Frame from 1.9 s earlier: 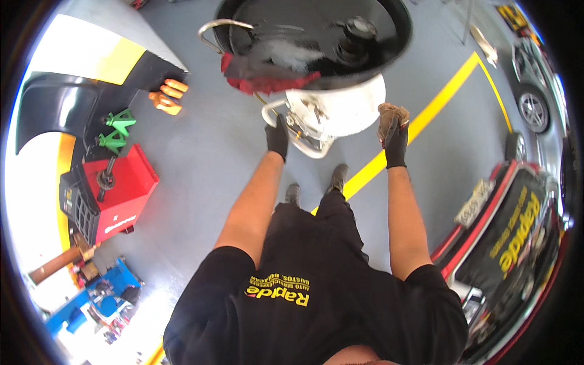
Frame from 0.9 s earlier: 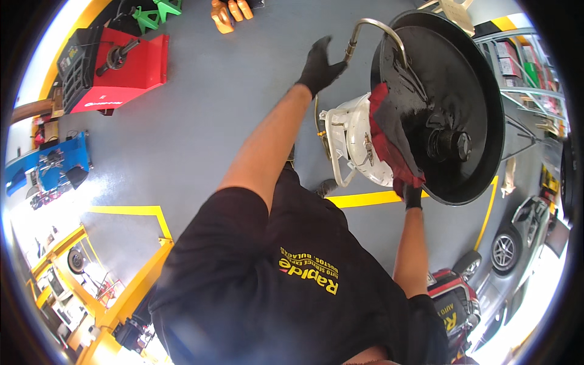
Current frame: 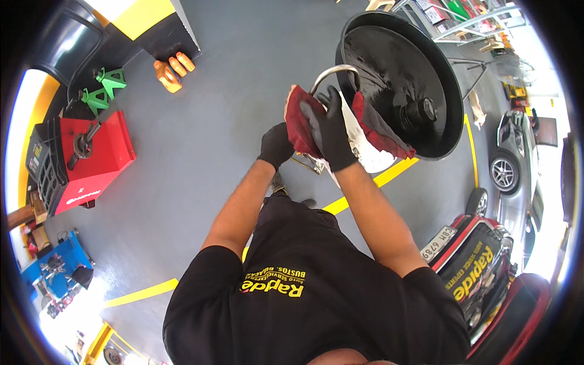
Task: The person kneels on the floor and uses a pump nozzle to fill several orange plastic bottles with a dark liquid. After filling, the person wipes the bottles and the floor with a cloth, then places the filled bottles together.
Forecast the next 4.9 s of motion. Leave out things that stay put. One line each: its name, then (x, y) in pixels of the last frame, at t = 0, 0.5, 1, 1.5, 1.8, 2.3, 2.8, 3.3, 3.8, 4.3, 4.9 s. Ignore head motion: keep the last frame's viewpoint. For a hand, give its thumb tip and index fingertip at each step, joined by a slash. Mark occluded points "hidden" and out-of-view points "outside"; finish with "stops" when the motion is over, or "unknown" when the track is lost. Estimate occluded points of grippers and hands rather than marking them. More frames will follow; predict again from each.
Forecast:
yellowish hose with curved metal spout: (319, 80) (370, 94) (345, 144) (346, 92) (361, 90) (322, 129) (336, 188) (385, 218) (360, 239) (317, 185) (370, 208)
dark red rag: (301, 120) (336, 151) (464, 198) (490, 216) (516, 240) (457, 208) (440, 205) (439, 205) (449, 205) (442, 189) (450, 210)
left hand: (300, 134)/(294, 131) (319, 163)/(313, 158) (271, 112)/(262, 119) (300, 28)/(288, 27) (255, 21)/(245, 23) (233, 40)/(235, 37) (328, 86)/(327, 82) (375, 192)/(378, 186) (332, 179)/(333, 174) (299, 101)/(303, 99) (376, 177)/(377, 174)
right hand: (301, 107)/(322, 90) (360, 129)/(363, 126) (492, 192)/(496, 167) (514, 218)/(518, 198) (538, 243)/(542, 221) (477, 193)/(475, 181) (456, 186)/(454, 187) (453, 188)/(452, 185) (469, 192)/(467, 187) (463, 174)/(460, 168) (465, 196)/(467, 187)

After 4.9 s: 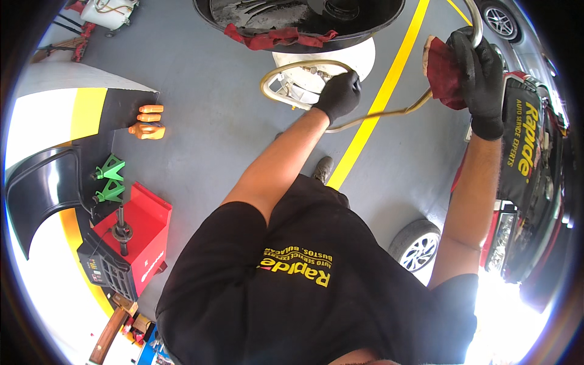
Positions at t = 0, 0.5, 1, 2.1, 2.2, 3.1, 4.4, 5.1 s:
yellowish hose with curved metal spout: (351, 124) (370, 132) (367, 117) (325, 119) (320, 121) (287, 89) (271, 75) (287, 93)
dark red rag: (443, 73) (434, 87) (420, 77) (380, 102) (372, 105) (342, 83) (305, 98) (312, 133)
left hand: (353, 85)/(352, 82) (356, 125)/(354, 122) (354, 130)/(355, 128) (293, 145)/(288, 145) (287, 143)/(280, 143) (239, 63)/(246, 61) (248, 88)/(243, 86) (264, 119)/(261, 107)
right hand: (449, 44)/(445, 31) (444, 56)/(441, 55) (426, 48)/(423, 47) (395, 80)/(390, 81) (388, 81)/(382, 82) (358, 53)/(355, 50) (307, 70)/(317, 59) (310, 110)/(314, 99)

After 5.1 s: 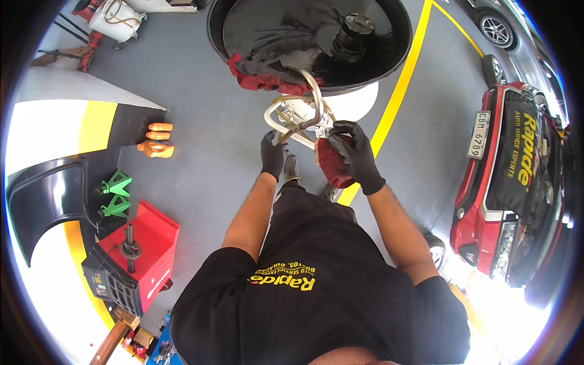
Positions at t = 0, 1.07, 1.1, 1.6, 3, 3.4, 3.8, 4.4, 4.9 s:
white wheeled oil drainer with black basin: (315, 68) (315, 68) (315, 68) (314, 61) (355, 55) (308, 24) (281, 18) (260, 36) (252, 39)
yellowish hose with curved metal spout: (308, 122) (319, 129) stops
dark red rag: (333, 162) (367, 159) (370, 158) (364, 163) (426, 98) (451, 111) (438, 65) (433, 58) (386, 31)
left hand: (280, 143)/(277, 132) (308, 153)/(303, 152) (300, 145)/(294, 146) (277, 125)/(276, 128) (405, 103)/(400, 113) (360, 65)/(357, 73) (334, 44)/(330, 57) (320, 53)/(319, 63) (308, 56)/(305, 60)
right hand: (332, 140)/(335, 128) (373, 146)/(370, 143) (375, 145)/(372, 143) (363, 153)/(362, 152) (423, 85)/(421, 88) (447, 98)/(448, 100) (435, 64)/(434, 60) (422, 47)/(426, 54) (380, 21)/(377, 23)

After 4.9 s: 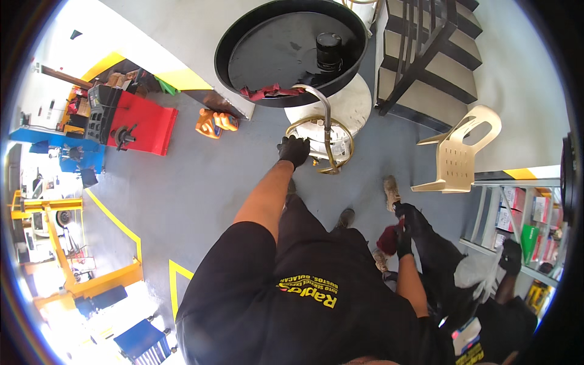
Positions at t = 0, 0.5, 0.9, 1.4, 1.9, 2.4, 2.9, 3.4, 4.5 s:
white wheeled oil drainer with black basin: (310, 84) (328, 66) (320, 38) (320, 38) (320, 38) (320, 38) (320, 38) hidden hidden
dark red rag: (390, 238) (342, 180) (342, 186) (321, 165) (297, 131) (264, 81) (270, 126) (246, 279) outside
left hand: (305, 143)/(301, 143) (313, 123)/(309, 123) (280, 113)/(282, 100) (220, 123)/(220, 122) (234, 113)/(239, 110) (263, 111)/(280, 93) (254, 132)/(277, 108) (218, 264)/(232, 287) outside
right hand: (398, 227)/(398, 225) (341, 176)/(348, 170) (341, 172)/(350, 171) (325, 151)/(330, 158) (311, 128)/(305, 123) (264, 74)/(268, 77) (284, 116)/(278, 113) (248, 282)/(260, 275) outside

